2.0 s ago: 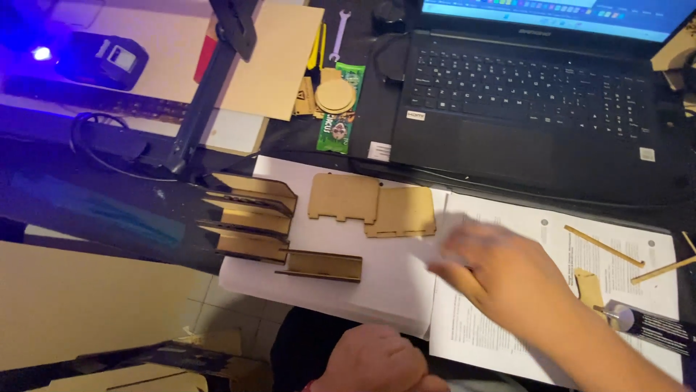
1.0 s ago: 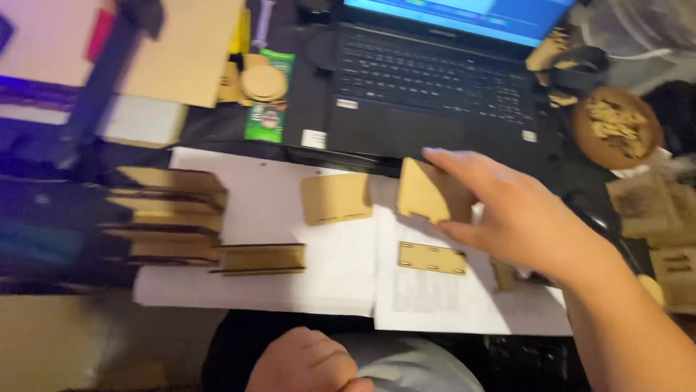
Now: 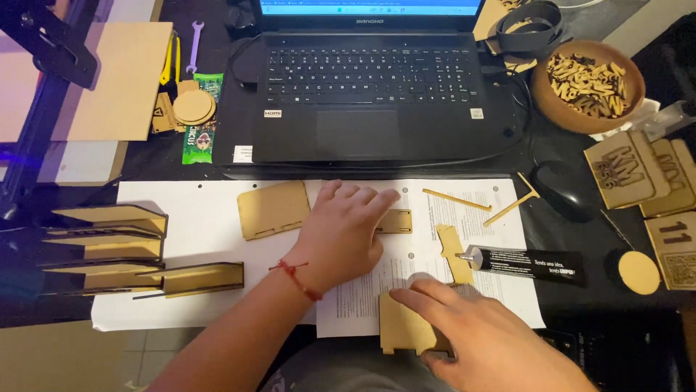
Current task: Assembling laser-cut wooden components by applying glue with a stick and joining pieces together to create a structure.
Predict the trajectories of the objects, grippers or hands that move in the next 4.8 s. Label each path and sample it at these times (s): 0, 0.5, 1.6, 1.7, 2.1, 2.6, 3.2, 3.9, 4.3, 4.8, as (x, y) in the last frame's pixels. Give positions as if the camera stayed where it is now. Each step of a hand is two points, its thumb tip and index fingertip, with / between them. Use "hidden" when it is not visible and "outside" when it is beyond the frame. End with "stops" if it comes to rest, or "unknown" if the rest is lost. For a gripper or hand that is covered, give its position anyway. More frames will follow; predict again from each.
wooden panel with tabs: (411, 324) (367, 279) (371, 273) (370, 272) (376, 273) stops
narrow slotted wooden base: (391, 222) (375, 219) stops
wooden letter K: hidden hidden hidden hidden hidden hidden hidden (582, 102) (439, 208) (433, 215)
wooden letter M: hidden hidden hidden hidden hidden hidden hidden (585, 94) (439, 196) (447, 203)
left hand: (373, 233)/(394, 201) (332, 270)/(337, 260) (351, 306)/(350, 273) (350, 306)/(349, 275) (355, 312)/(355, 271) (352, 294)/(350, 265) (340, 276)/(339, 272) (346, 284)/(346, 273) (347, 286)/(348, 274) (351, 288)/(351, 276)
right hand: (434, 355)/(394, 294) (389, 320)/(360, 254) (404, 303)/(401, 290) (405, 303)/(400, 290) (494, 280)/(491, 250) (565, 234)/(561, 214) (586, 105)/(576, 91) (603, 88)/(602, 92) (456, 189)/(454, 200) (461, 195)/(455, 204)

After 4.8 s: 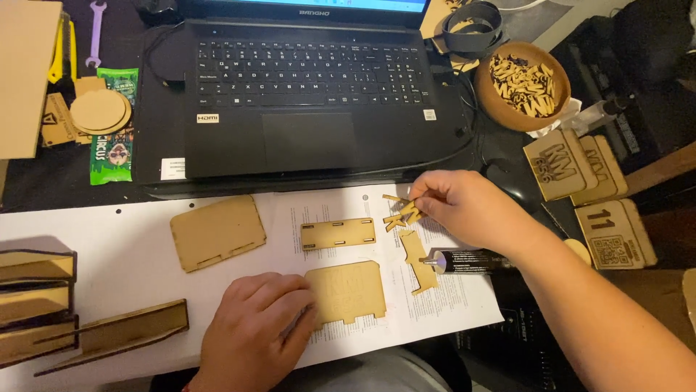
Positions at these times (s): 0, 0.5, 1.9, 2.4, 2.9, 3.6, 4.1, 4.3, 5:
narrow slotted wooden base: (338, 233) (338, 233) (338, 233) (338, 233) (338, 233) (327, 229) (329, 227) (331, 226) (324, 230)
wooden letter K: (394, 221) (374, 211) stops
bunch of small wooden digits: hidden hidden hidden hidden (401, 218) (355, 241) stops
right hand: (421, 200)/(416, 210) (411, 201)/(412, 212) (518, 103)/(507, 98) (514, 102)/(510, 90) (412, 225)/(417, 222) (457, 185)/(445, 177) (427, 199)/(426, 194) (438, 200)/(427, 191) (435, 206)/(424, 192)

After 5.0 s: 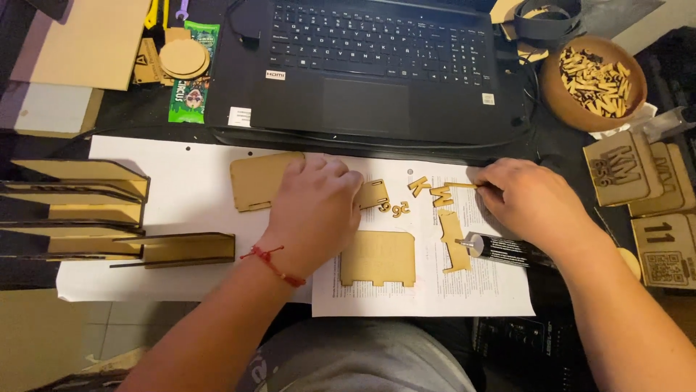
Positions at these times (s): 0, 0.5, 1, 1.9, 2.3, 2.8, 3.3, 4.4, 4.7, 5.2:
narrow slotted wooden base: (371, 195) (362, 201) (352, 207) stops
wooden letter K: (420, 186) (420, 186) (420, 186) (420, 186) (420, 186) (420, 186) (420, 186) hidden hidden (485, 258)
thin wooden glue stick: (468, 185) (474, 184) (470, 190) (525, 232) (517, 223) (474, 211) (476, 211) (536, 230) (535, 234) (514, 267)
left hand: (353, 202)/(351, 195) (383, 207)/(392, 208) (435, 194)/(432, 218) (447, 255)/(440, 233) (456, 268)/(444, 232) (390, 194)/(398, 200) (403, 195)/(394, 198) (423, 191)/(409, 198) (419, 180)/(408, 202) (465, 279)/(477, 256)
right hand: (483, 191)/(473, 176) (505, 187)/(491, 185) (486, 197)/(478, 188) (514, 236)/(505, 227) (519, 226)/(493, 222) (473, 212)/(468, 221) (471, 212)/(469, 225) (582, 235)/(553, 226) (580, 258)/(567, 244) (551, 301)/(544, 281)

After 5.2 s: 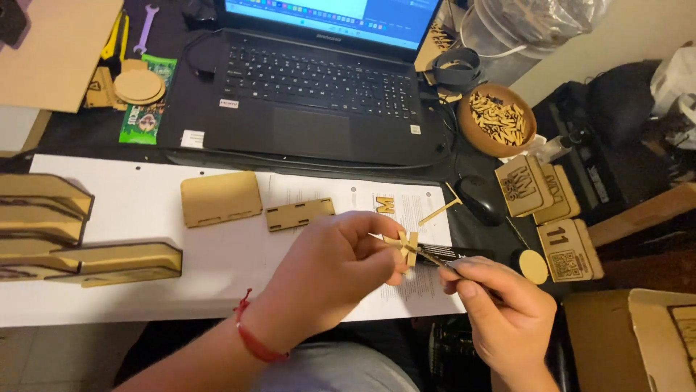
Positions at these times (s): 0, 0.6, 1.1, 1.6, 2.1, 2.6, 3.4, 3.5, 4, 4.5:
wooden letter K: (407, 247) (392, 266) (393, 275) (394, 281) (394, 284) stops
thin wooden glue stick: (440, 265) (431, 274) (431, 272) (432, 274) (430, 284) (444, 296) (421, 292) (416, 295) (420, 308) (415, 313)
left hand: (388, 262)/(400, 246) (367, 287)/(392, 255) (374, 294)/(394, 263) (375, 298)/(397, 268) (379, 305)/(396, 264) (372, 302)/(393, 256) (378, 291)/(388, 272) (378, 288)/(379, 270) (375, 288)/(370, 282) (377, 296)/(370, 282)
right hand: (462, 282)/(456, 267) (448, 291)/(444, 281) (456, 291)/(451, 286) (458, 286)/(450, 283) (456, 296)/(446, 292) (470, 305)/(465, 305) (445, 311)/(441, 304) (441, 312)/(437, 306) (439, 326)/(436, 322) (435, 329)/(432, 323)

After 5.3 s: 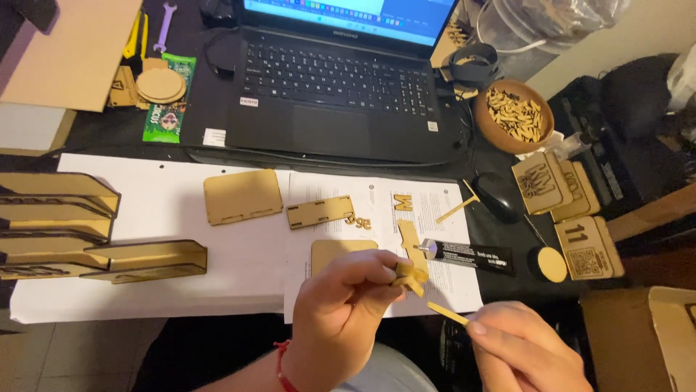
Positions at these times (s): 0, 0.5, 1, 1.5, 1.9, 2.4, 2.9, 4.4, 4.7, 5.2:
wooden letter K: (411, 278) (409, 284) (410, 286) (409, 303) (419, 325) (410, 335) (355, 314) (347, 319) (353, 318) (397, 298)
thin wooden glue stick: (451, 315) (439, 311) (467, 299) (458, 276) (428, 273) (420, 287) (439, 216) (435, 209) (457, 205) (531, 205)
left hand: (399, 289)/(386, 279) (403, 294)/(390, 281) (391, 281)/(391, 273) (395, 290)/(401, 288) (405, 312)/(411, 306) (403, 351)/(403, 313) (343, 326)/(346, 297) (335, 336)/(336, 299) (340, 333)/(345, 302) (385, 316)/(392, 286)
right hand: (473, 328)/(465, 328) (461, 327)/(454, 324) (490, 314)/(487, 311) (441, 324)/(451, 284) (420, 343)/(432, 298) (413, 363)/(423, 311) (465, 229)/(458, 219) (430, 198)/(437, 217) (458, 192)/(459, 208) (546, 203)/(541, 203)

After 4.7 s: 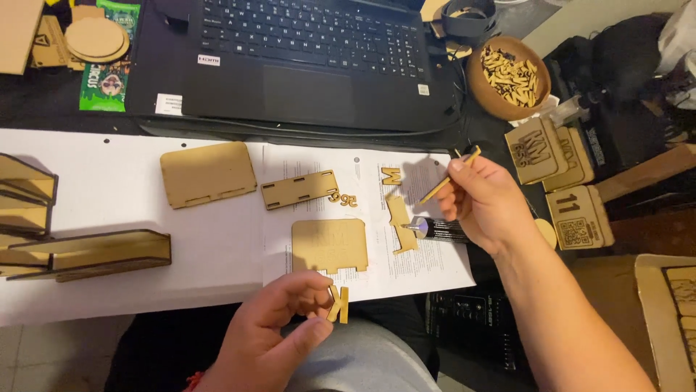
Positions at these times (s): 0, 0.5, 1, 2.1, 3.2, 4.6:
wooden letter K: (338, 305) (385, 283) (371, 288) (382, 304) (380, 315) (385, 319)
thin wooden glue stick: (449, 176) (535, 176) (549, 178) (408, 286) (404, 291) (409, 336)
left hand: (324, 322)/(328, 288) (373, 303)/(379, 270) (357, 306)/(362, 273) (367, 323)/(375, 285) (363, 332)/(372, 289) (378, 343)/(367, 299)
right hand: (450, 162)/(450, 180) (552, 174)/(546, 174) (554, 199)/(569, 182) (448, 292)/(429, 290) (446, 293)/(427, 290) (433, 352)/(422, 345)

